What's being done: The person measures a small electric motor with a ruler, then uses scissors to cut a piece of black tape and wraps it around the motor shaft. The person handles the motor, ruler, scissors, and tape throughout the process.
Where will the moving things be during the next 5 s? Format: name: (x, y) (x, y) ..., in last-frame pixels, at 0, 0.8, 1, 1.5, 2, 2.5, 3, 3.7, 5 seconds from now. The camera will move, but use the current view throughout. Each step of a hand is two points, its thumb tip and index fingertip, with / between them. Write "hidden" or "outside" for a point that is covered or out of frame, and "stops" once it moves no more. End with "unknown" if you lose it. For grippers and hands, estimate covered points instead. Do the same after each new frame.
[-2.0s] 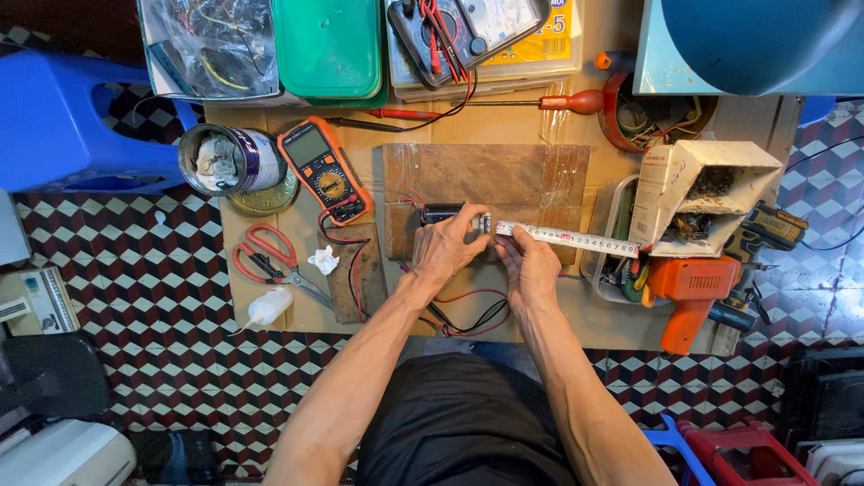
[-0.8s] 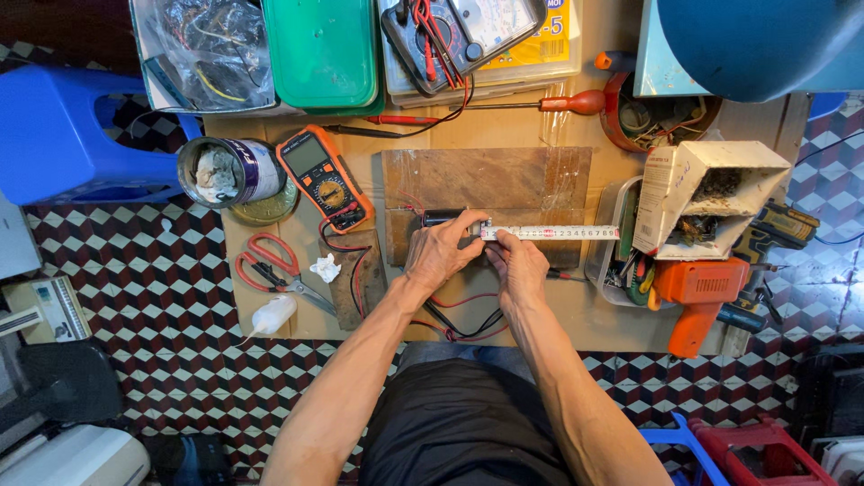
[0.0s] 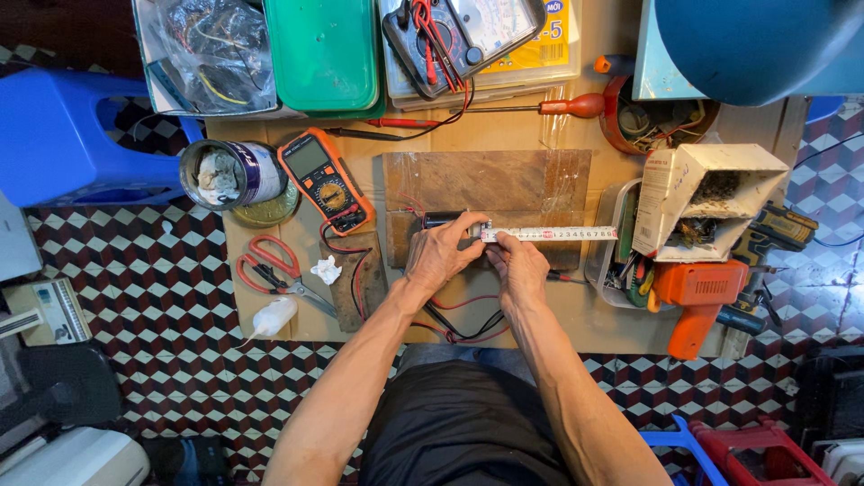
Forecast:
white measuring-tape ruler: (549, 234) (622, 232) (626, 216) (643, 216) (651, 212) (647, 210) (640, 207) (642, 212) (562, 169)
black tape strip: hidden (506, 261) (512, 259) (519, 255) (520, 250) (521, 251) (516, 251) (514, 256) (529, 269)
left hand: (483, 243)/(482, 217) (507, 248)/(523, 233) (517, 243)/(534, 230) (532, 245)/(538, 230) (535, 239)/(539, 225) (535, 236)/(539, 225) (531, 234)/(539, 225) (530, 238)/(528, 235) (529, 254)/(533, 250)
right hand: (504, 233)/(502, 235) (562, 245)/(554, 236) (566, 241)/(561, 234) (573, 238)/(570, 235) (578, 232)/(574, 231) (576, 229)/(573, 229) (571, 230)/(570, 227) (570, 233)/(569, 231) (560, 283)/(580, 261)

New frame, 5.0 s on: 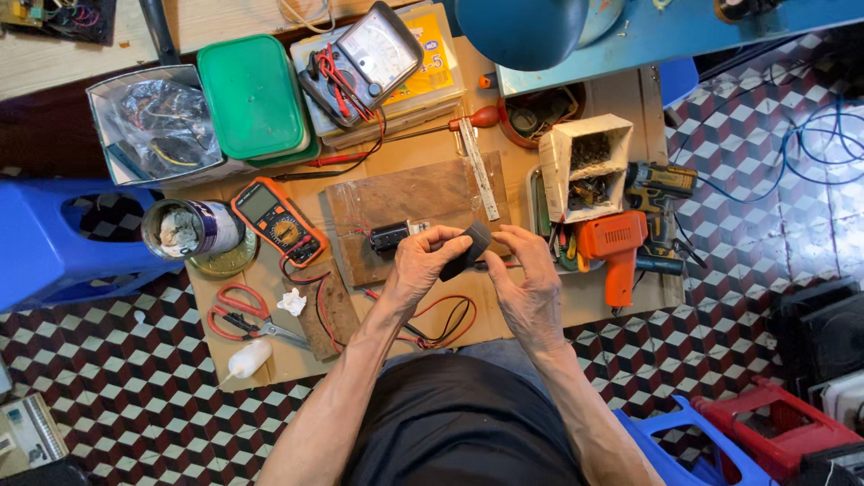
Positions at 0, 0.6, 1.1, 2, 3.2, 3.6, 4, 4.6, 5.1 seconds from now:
black tape strip: (464, 252) (482, 281) (495, 275) (431, 266) (371, 272) (347, 254) (307, 248) (369, 270) (393, 303)
left hand: (463, 241)/(468, 239) (488, 267)/(492, 264) (496, 270)/(502, 263) (429, 248)/(429, 237) (357, 274)/(359, 261) (346, 253)/(351, 251) (302, 260)/(300, 254) (362, 283)/(356, 265) (392, 317)/(381, 301)
right hand: (489, 255)/(499, 232) (502, 282)/(508, 262) (511, 280)/(513, 259) (521, 231)/(511, 235) (361, 102)/(361, 55) outside (478, 172)/(485, 148) (661, 231)/(661, 224) (646, 257)/(653, 243)

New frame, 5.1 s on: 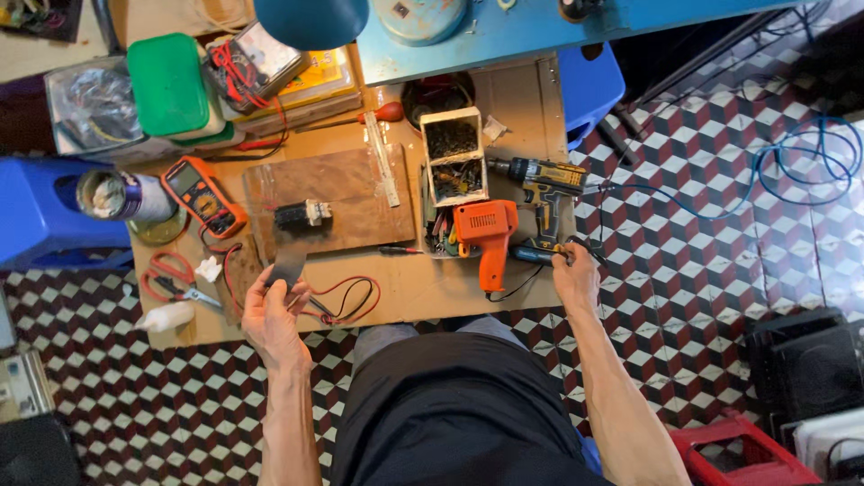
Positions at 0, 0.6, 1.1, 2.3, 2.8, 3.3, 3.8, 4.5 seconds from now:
black tape strip: (286, 271) (328, 309) (264, 322) hidden hidden (376, 175) (381, 185) (381, 193)
red-handled scissors: (181, 286) (181, 286) (181, 286) (228, 232) (413, 296) (431, 251) (411, 242) (399, 245)
small white glue bottle: (169, 317) (169, 317) (169, 317) (188, 299) (181, 293) stops
left hand: (281, 283)/(277, 269) (313, 316)/(321, 311) (248, 328)/(259, 326) (229, 294)/(211, 284) (252, 335)/(259, 328) (359, 171)/(373, 166) (370, 179)/(383, 176) (366, 193)/(374, 191)
right hand: (553, 253)/(565, 241) (554, 245)/(572, 230) (358, 253)/(350, 237) (254, 228)/(250, 217) (381, 320)/(400, 306) (408, 267)/(428, 261) (402, 243)/(399, 265) (383, 244)/(391, 269)

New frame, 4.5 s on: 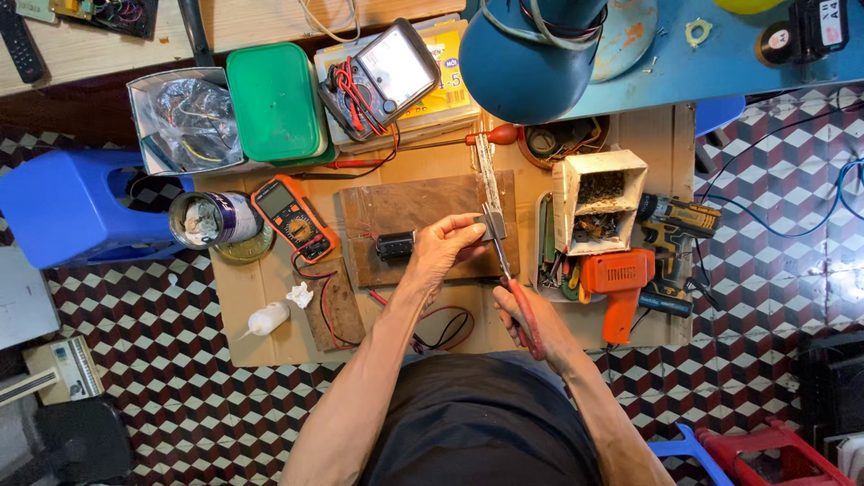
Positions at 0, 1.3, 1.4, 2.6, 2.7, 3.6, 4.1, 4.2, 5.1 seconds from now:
black tape strip: (490, 227) (479, 250) (480, 253) (452, 259) (452, 258) (452, 260) (452, 266) (453, 268) (449, 259)
red-handled scissors: (512, 286) (505, 299) (505, 300) (458, 308) (458, 308) (464, 310) (470, 316) (470, 316) (467, 306)
left hand: (476, 227)/(479, 222) (473, 245)/(476, 244) (477, 249)/(477, 247) (437, 255)/(437, 252) (437, 254)/(437, 251) (442, 256)/(445, 255) (445, 256)/(452, 259) (443, 254)/(453, 260) (443, 256)/(448, 253)
right hand: (499, 288)/(499, 310) (496, 302)/(495, 325) (497, 305)/(497, 328) (447, 312)/(448, 329) (447, 311)/(447, 328) (454, 312)/(451, 332) (459, 321)/(461, 340) (461, 320)/(461, 340) (459, 310)/(456, 329)

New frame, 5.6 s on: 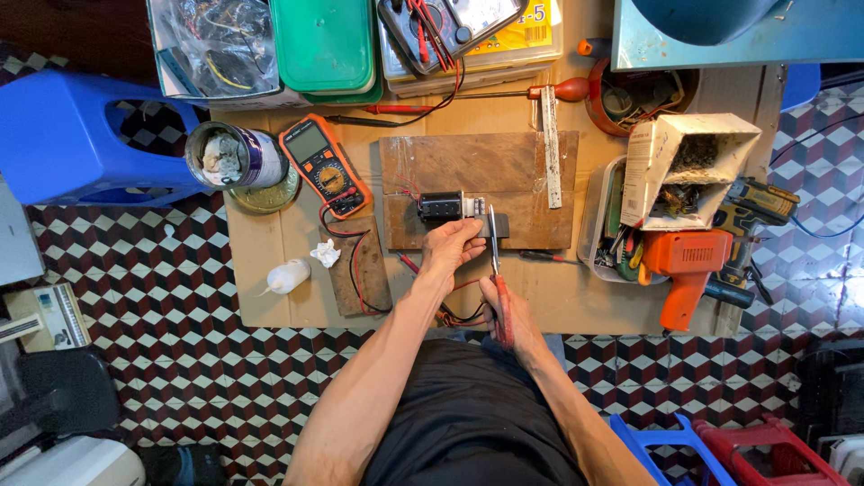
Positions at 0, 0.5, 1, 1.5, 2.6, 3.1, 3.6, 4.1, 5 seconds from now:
black tape strip: (491, 225) (493, 226) (492, 225) (492, 225) (545, 191) (545, 174) (542, 174) (535, 181) (533, 186)
red-handled scissors: (498, 277) (495, 277) (495, 279) (497, 280) (551, 256) (555, 239) (555, 242) (552, 248) (548, 252)
left hand: (482, 216)/(481, 216) (480, 216)/(478, 216) (478, 215)/(479, 216) (478, 215)/(478, 216) (532, 187)/(530, 185) (531, 169)/(529, 167) (530, 173)/(526, 171) (527, 179)/(526, 178) (528, 176)/(527, 180)
right hand: (484, 280)/(481, 301) (484, 279)/(481, 300) (487, 282)/(480, 303) (488, 286)/(482, 308) (543, 261)/(522, 281) (544, 244)/(527, 267) (544, 246)/(532, 278) (539, 255)/(533, 287) (533, 259)/(529, 288)

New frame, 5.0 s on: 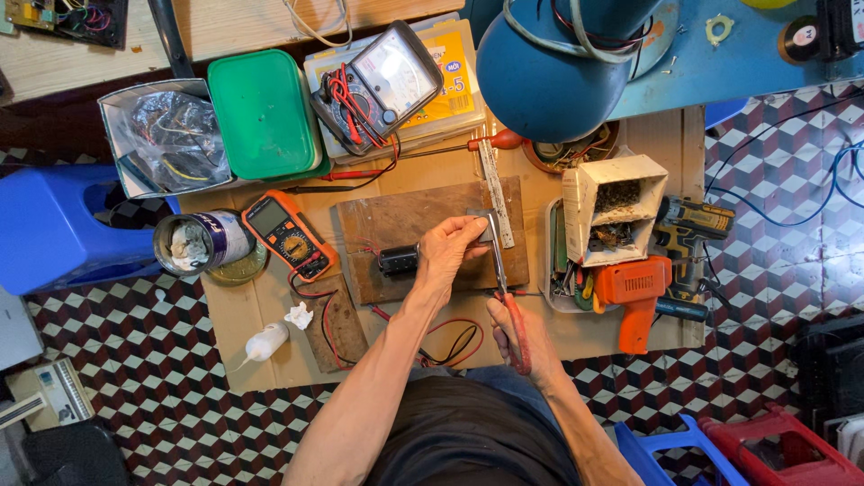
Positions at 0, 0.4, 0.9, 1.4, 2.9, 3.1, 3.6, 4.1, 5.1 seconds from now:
black tape strip: (486, 229) (487, 232) (479, 240) (484, 228) (481, 239) (488, 239) (509, 256) (512, 256) (514, 262)
red-handled scissors: (505, 293) (503, 296) (498, 296) (513, 315) hidden (508, 306) stops
left hand: (480, 222)/(481, 224) (477, 229)/(481, 232) (473, 232)/(477, 235) (463, 230)/(467, 227) (474, 234)/(475, 232) (478, 240)/(481, 235) (484, 237)/(500, 238) (486, 234)/(505, 241) (490, 242)/(492, 264)
right hand: (493, 301)/(495, 326) (493, 303)/(495, 328) (489, 302)/(494, 334) (496, 323)/(507, 343) (481, 258)/(489, 231) (495, 265)/(502, 239) (519, 248)/(518, 243) (519, 248)/(519, 242) (519, 254)/(514, 248)

